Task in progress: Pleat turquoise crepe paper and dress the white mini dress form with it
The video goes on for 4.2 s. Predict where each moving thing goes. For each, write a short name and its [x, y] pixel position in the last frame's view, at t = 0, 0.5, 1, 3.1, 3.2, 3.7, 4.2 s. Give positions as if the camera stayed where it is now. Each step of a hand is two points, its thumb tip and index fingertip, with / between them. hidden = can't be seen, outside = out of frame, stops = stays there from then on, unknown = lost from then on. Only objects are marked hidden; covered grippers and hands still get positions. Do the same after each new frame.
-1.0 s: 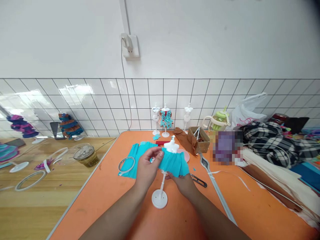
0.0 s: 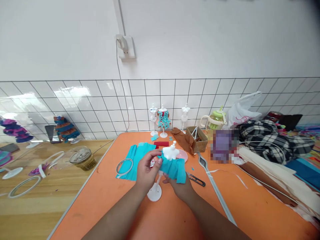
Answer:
white mini dress form: [166, 167] [155, 172] [156, 174] [160, 198] [161, 199] [162, 193] [155, 183]
pleated turquoise crepe paper strip: [173, 169] [167, 169] [159, 183] [158, 209] [157, 211] [161, 200] [158, 185]
left hand: [162, 158]/[161, 156] [151, 162]/[148, 158] [155, 174]/[151, 162] [153, 175]/[161, 183] [153, 178]/[162, 185] [143, 169]/[153, 157] [149, 187]/[151, 168]
right hand: [162, 173]/[164, 170] [183, 161]/[174, 155] [162, 167]/[165, 148] [167, 211]/[157, 160] [166, 212]/[157, 159] [165, 200]/[158, 174] [156, 196]/[163, 155]

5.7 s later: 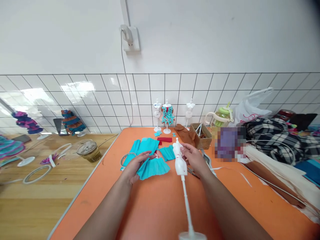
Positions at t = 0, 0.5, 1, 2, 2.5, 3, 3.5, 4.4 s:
white mini dress form: [182, 170] [175, 177] [178, 177] stops
pleated turquoise crepe paper strip: [153, 168] [153, 173] [147, 173] stops
long white tape strip: [217, 168] [217, 168] [217, 168] [215, 169] [199, 166] [186, 177] hidden hidden
left hand: [150, 153]/[152, 151] [149, 169]/[154, 157] [146, 156]/[148, 153] [159, 167]/[162, 165] [173, 176]/[176, 166] [173, 179]/[174, 183] [171, 182]/[175, 185] [170, 175]/[171, 164]
right hand: [180, 148]/[178, 147] [177, 159]/[177, 154] [220, 169]/[215, 167] [223, 168]/[224, 170] [208, 170]/[205, 172] [193, 177]/[189, 165] [177, 180]/[178, 186] unknown

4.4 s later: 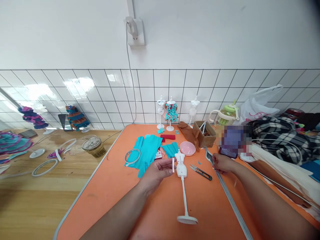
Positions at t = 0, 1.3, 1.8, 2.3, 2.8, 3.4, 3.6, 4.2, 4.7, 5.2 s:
short piece of double-sided tape: [173, 165] [181, 169] [180, 172] [177, 172] [179, 170] [176, 172] [176, 171] stops
left hand: [175, 171]/[176, 160] [176, 169]/[175, 169] [180, 174]/[182, 176] [175, 173]/[179, 176] [179, 170]/[183, 174] [175, 173]/[181, 177] [176, 172]/[182, 176] [178, 172]/[181, 183] [177, 176]/[180, 186] [178, 172]/[183, 177]

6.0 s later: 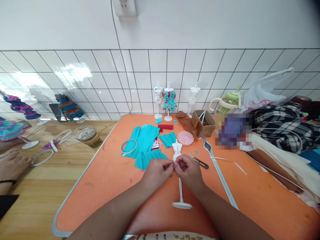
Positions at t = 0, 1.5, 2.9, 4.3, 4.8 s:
pleated turquoise crepe paper strip: [147, 159] [147, 159] [147, 159] hidden [162, 159]
short piece of double-sided tape: [174, 161] [169, 154] [173, 161] [174, 151] [171, 156]
left hand: [171, 166]/[174, 174] [160, 151]/[163, 152] [172, 159]/[172, 163] unknown
right hand: [176, 164]/[176, 166] [211, 118]/[212, 118] [176, 160]/[173, 162] [183, 152]/[181, 141] [176, 156]/[175, 157]

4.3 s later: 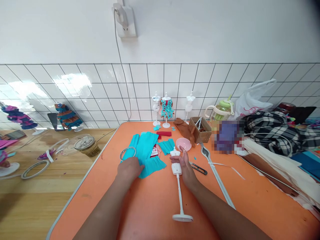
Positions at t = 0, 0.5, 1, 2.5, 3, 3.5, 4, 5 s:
white mini dress form: [177, 171] [177, 171] [177, 171] [177, 171] [177, 171] [177, 171] [177, 171] [167, 155]
pleated turquoise crepe paper strip: hidden [161, 167] [162, 170] [165, 174] [166, 175] [163, 183] [183, 201] [169, 182]
short piece of double-sided tape: [173, 158] [170, 163] [168, 166] [167, 165] [168, 164] hidden hidden hidden
right hand: [182, 159]/[180, 148] [176, 163]/[175, 164] [172, 167]/[171, 170] [170, 166]/[168, 161] [171, 165]/[171, 167] [172, 170]/[167, 156] [184, 187]/[182, 186] [163, 167]/[162, 163]

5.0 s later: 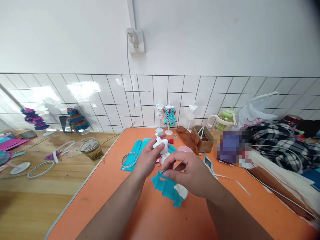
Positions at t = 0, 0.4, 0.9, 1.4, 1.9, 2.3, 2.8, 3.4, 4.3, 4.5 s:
white mini dress form: [167, 161] [168, 166] [166, 165] [167, 166] [159, 162] [163, 161] [168, 160] [168, 168] [171, 166] [170, 165]
pleated turquoise crepe paper strip: [167, 188] [165, 180] [168, 178] [170, 171] [182, 200] [159, 176] [171, 170] [174, 173] [171, 173] [171, 172]
left hand: [164, 142]/[168, 138] [163, 145]/[168, 140] [160, 144]/[167, 142] [161, 146]/[169, 144] [168, 152]/[165, 143] [162, 144]/[165, 142] [164, 149]/[166, 149] [163, 149]/[166, 151] [163, 148]/[173, 144] [161, 147]/[172, 146]
right hand: [163, 174]/[163, 169] [165, 161]/[167, 161] [166, 157]/[166, 159] [168, 156]/[170, 159] [175, 177]/[169, 176] [168, 164]/[167, 162] [172, 155]/[174, 154] [173, 156]/[176, 151] [176, 154]/[175, 152] [176, 154]/[174, 152]

